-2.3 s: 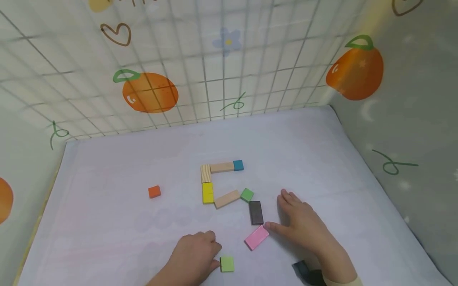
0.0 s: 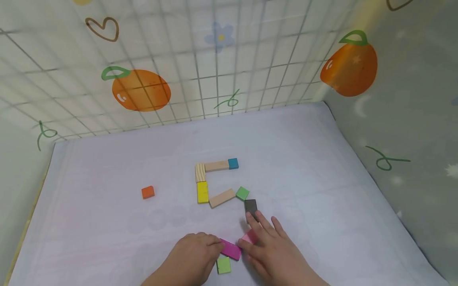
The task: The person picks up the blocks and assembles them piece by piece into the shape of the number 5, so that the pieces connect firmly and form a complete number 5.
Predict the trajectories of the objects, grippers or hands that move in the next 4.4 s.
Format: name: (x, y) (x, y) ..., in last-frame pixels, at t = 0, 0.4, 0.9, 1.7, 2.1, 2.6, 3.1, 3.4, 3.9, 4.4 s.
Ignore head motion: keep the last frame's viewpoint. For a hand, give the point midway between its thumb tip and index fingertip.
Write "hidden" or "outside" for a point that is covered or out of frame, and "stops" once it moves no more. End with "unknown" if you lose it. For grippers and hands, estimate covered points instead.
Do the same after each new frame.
lime green square block: (223, 265) (223, 265) (223, 265) (223, 265) (223, 265) (223, 265) (216, 263) (205, 235) (207, 235) (211, 238)
left hand: (238, 251) (239, 251) (241, 253) (243, 254) (244, 254) (243, 254) (229, 258) (216, 239) (224, 227) (227, 233)
right hand: (254, 248) (259, 242) (263, 222) (269, 216) (270, 218) (269, 218) (270, 217) stops

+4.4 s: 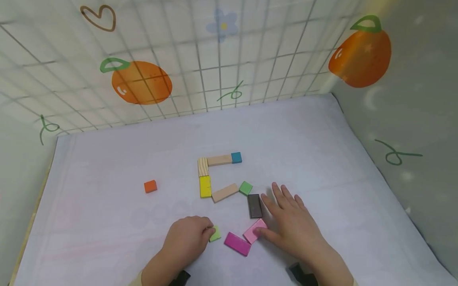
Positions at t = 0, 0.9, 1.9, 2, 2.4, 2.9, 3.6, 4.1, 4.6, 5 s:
orange square block: (150, 186) (150, 186) (150, 186) (150, 186) (150, 186) (150, 186) (150, 186) (166, 192) (179, 201) (194, 210)
left hand: (230, 229) (229, 231) (233, 232) (233, 232) (232, 230) (210, 212) (178, 192) (192, 202) (202, 209) (210, 213)

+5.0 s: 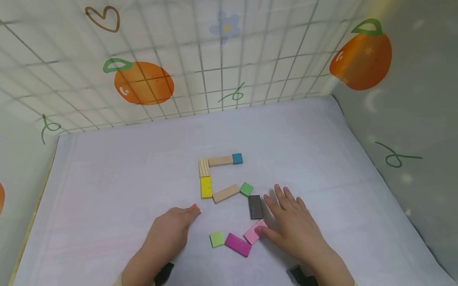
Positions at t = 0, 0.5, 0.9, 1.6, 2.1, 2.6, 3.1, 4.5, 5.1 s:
orange square block: (195, 211) (203, 220) (204, 222) (202, 221) (202, 221) (203, 220) (204, 223) (208, 226) (208, 226)
left hand: (211, 214) (221, 214) (221, 216) (214, 217) (216, 216) (218, 221) (220, 217) (225, 221) (220, 220)

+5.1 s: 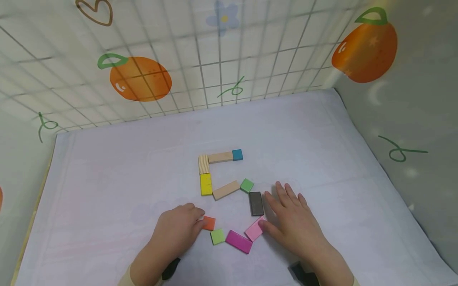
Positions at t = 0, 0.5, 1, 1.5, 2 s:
left hand: (220, 218) (218, 220) (220, 221) (232, 229) unknown
right hand: (275, 207) (273, 209) (266, 212) (267, 210) unknown

